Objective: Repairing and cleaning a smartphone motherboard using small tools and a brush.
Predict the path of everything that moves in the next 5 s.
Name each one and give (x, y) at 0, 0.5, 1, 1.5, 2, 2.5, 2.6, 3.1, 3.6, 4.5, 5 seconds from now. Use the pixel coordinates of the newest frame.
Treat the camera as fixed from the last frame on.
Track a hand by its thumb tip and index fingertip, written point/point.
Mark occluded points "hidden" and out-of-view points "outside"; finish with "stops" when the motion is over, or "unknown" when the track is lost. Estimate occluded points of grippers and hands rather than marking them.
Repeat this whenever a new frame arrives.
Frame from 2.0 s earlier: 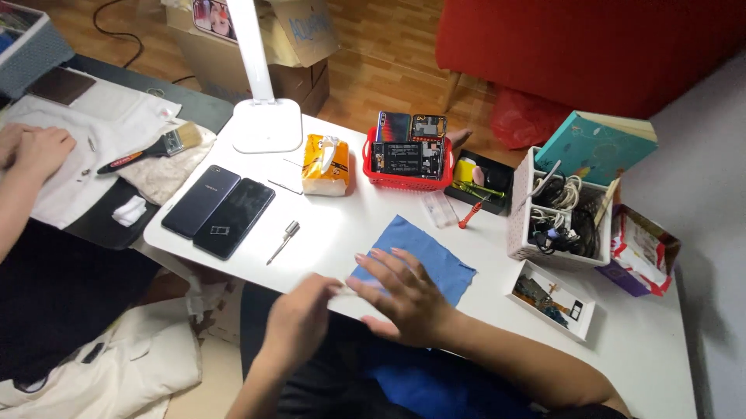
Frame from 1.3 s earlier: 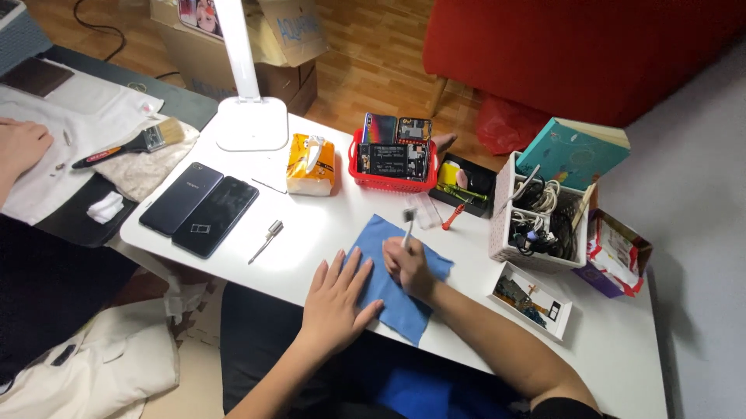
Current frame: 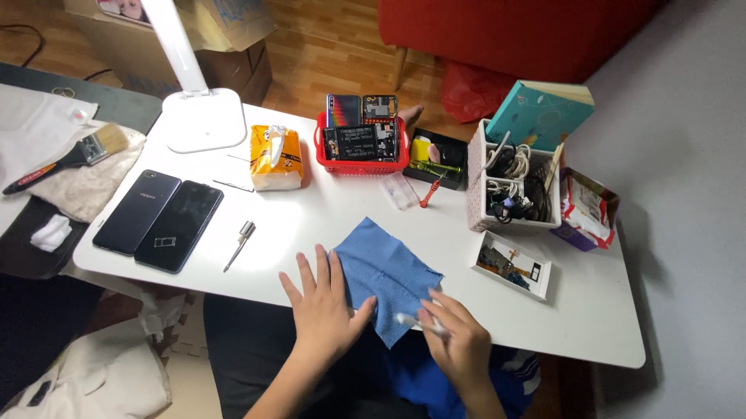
pink and white toothbrush: (431, 328) (419, 272) (428, 262) (425, 262) (423, 260) (418, 261) (418, 262) (418, 261) (417, 262) (404, 269) (403, 276)
opened phone with exposed battery and motherboard: (361, 142) (361, 142) (365, 140) (366, 142) (364, 144) (362, 148) (364, 148) (364, 151) (364, 137) (392, 244) (388, 248)
left hand: (376, 297)/(331, 252) (376, 300)/(351, 241) (356, 152)/(337, 137) (346, 138)/(331, 125) (336, 145)/(333, 129) (344, 149)/(337, 136) (345, 151)/(336, 135) (351, 149)/(334, 139) (355, 123)/(344, 125) (375, 265)/(359, 224) (380, 270)/(387, 260)
right hand: (420, 315)/(421, 301) (410, 294)/(414, 260) (429, 269)/(427, 256) (430, 272)/(428, 260) (430, 272)/(428, 259) (422, 271)/(420, 261) (423, 272)/(419, 262) (422, 272)/(419, 262) (422, 275)/(421, 261) (416, 280)/(411, 263) (413, 283)/(407, 267)

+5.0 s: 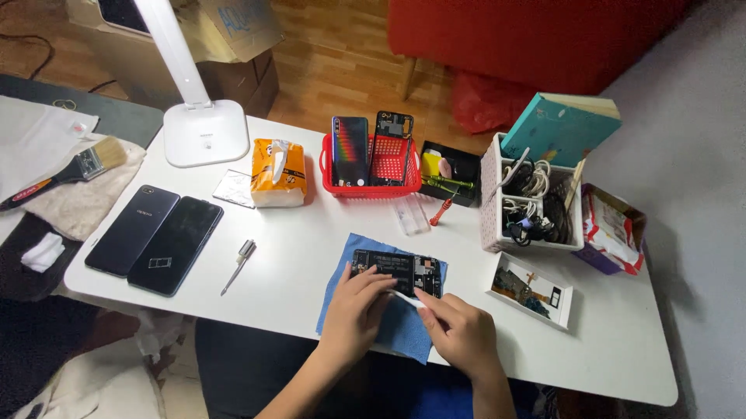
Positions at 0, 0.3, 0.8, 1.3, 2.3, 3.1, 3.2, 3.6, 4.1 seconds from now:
pink and white toothbrush: (413, 301) (413, 301) (409, 297) (409, 300) (405, 301) (404, 289) (404, 295) (406, 287) (408, 285)
left hand: (387, 295)/(395, 285) (368, 292)/(373, 284) (360, 289)/(364, 284) (365, 287)/(366, 276) (369, 293)/(367, 273) (371, 291)/(364, 262) stops
right hand: (423, 310)/(417, 292) (427, 314)/(429, 291) (431, 313)/(430, 293) (430, 315)/(427, 299) (430, 309)/(425, 302) (424, 307)/(423, 286) (428, 311)/(425, 297) (428, 306)/(425, 288) (433, 304)/(430, 282)

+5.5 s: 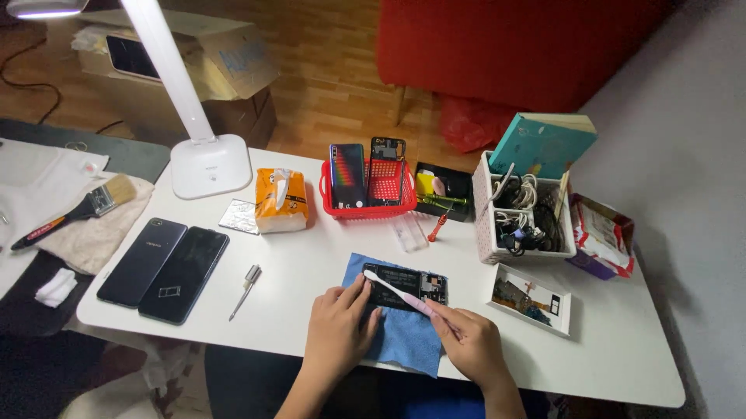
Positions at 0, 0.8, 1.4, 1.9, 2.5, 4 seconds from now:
pink and white toothbrush: (410, 299) (435, 292) (440, 305) (437, 304) (432, 306) (431, 319)
left hand: (381, 312)/(370, 282) (371, 305)/(372, 291) stops
right hand: (435, 320)/(429, 302) (456, 312)/(451, 297) (463, 326)/(460, 310) (458, 325)/(454, 307) (455, 327)/(452, 308) (457, 331)/(451, 325)

